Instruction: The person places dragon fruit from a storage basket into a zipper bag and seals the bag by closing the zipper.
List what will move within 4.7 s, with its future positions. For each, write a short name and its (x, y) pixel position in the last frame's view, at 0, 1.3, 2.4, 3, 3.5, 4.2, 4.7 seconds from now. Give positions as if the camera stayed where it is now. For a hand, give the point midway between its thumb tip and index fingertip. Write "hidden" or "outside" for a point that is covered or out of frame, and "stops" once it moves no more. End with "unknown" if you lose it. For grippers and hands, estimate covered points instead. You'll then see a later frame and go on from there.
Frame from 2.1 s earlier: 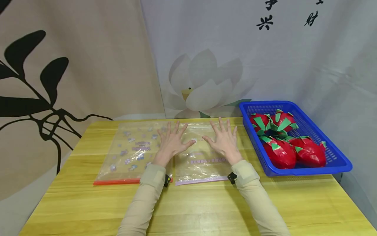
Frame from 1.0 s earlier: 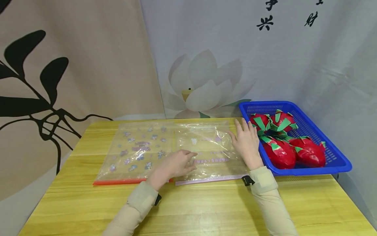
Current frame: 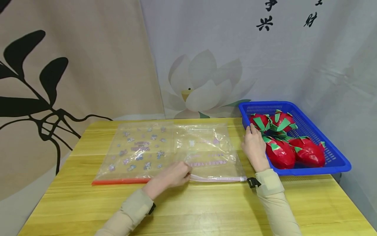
clear bag with pink zipper: (206, 153) (203, 132) (197, 124) (200, 127) (199, 130) (195, 132) (193, 128)
left hand: (185, 176) (179, 136) (190, 116) (200, 118) (203, 119) (201, 114) (199, 108)
right hand: (243, 131) (246, 132) (235, 122) (212, 106) (209, 108) (208, 108) (207, 105)

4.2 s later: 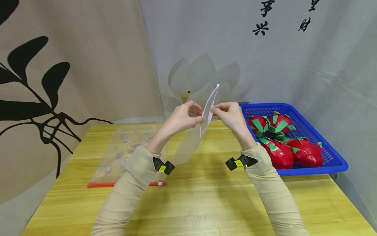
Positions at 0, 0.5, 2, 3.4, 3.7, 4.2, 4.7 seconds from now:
clear bag with pink zipper: (194, 134) (192, 130) (196, 124) (193, 122) (192, 126) (193, 132) (192, 132)
left hand: (200, 115) (198, 110) (180, 104) (180, 102) (187, 106) (191, 109) (190, 110)
right hand: (207, 109) (206, 107) (224, 107) (217, 105) (214, 109) (221, 107) (246, 110)

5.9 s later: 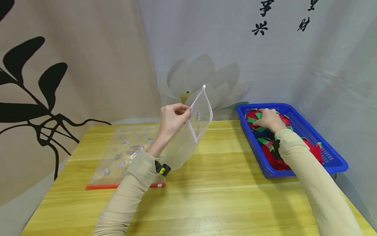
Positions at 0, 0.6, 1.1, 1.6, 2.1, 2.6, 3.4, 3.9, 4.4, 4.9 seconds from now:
clear bag with pink zipper: (188, 132) (188, 132) (187, 131) (185, 132) (183, 130) (180, 128) (178, 130) (183, 135) (189, 139) (184, 132)
red and green dragon fruit: (258, 119) (255, 92) (239, 91) (223, 102) (216, 113) (212, 119) (208, 125) (211, 122) (212, 115) (210, 121)
right hand: (252, 116) (252, 90) (238, 92) (221, 104) (216, 116) (211, 123) (207, 127) (208, 122) (210, 111) (206, 124)

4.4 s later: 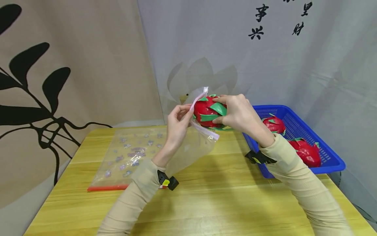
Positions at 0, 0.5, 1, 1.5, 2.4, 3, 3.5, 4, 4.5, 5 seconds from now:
clear bag with pink zipper: (189, 139) (184, 132) (180, 129) (181, 128) (179, 133) (184, 134) (186, 135) (187, 134) (190, 137) (193, 134)
red and green dragon fruit: (211, 112) (208, 121) (208, 123) (207, 120) (206, 125) (202, 131) (201, 136) (196, 138) (195, 142) (191, 145)
left hand: (190, 109) (189, 109) (191, 113) (190, 111) (190, 112) (188, 110) (189, 110) (183, 109) (183, 111) (174, 109)
right hand: (209, 112) (205, 124) (205, 126) (205, 118) (203, 126) (202, 129) (200, 128) (209, 127) (204, 146) (214, 126)

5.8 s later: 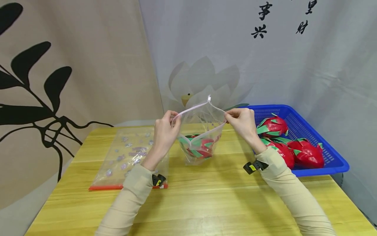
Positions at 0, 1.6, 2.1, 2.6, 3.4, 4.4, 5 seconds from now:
red and green dragon fruit: (282, 155) (282, 155) (282, 155) (282, 155) (277, 155) (276, 150) (278, 131)
right hand: (221, 114) (212, 109) (217, 107) unknown

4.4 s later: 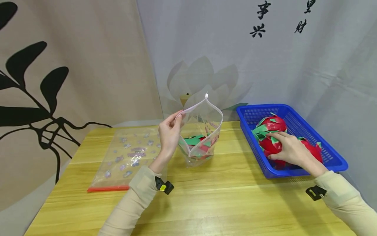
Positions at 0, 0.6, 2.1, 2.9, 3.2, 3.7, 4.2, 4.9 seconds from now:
clear bag with pink zipper: (200, 132) (200, 132) (199, 138) (200, 140) (199, 141) stops
red and green dragon fruit: (276, 149) (278, 130) (226, 119) (213, 117) (208, 120) (202, 125) (202, 125) (198, 127)
right hand: (264, 146) (268, 129) (216, 128) (202, 116) (193, 115) (189, 120) (186, 119) (185, 119)

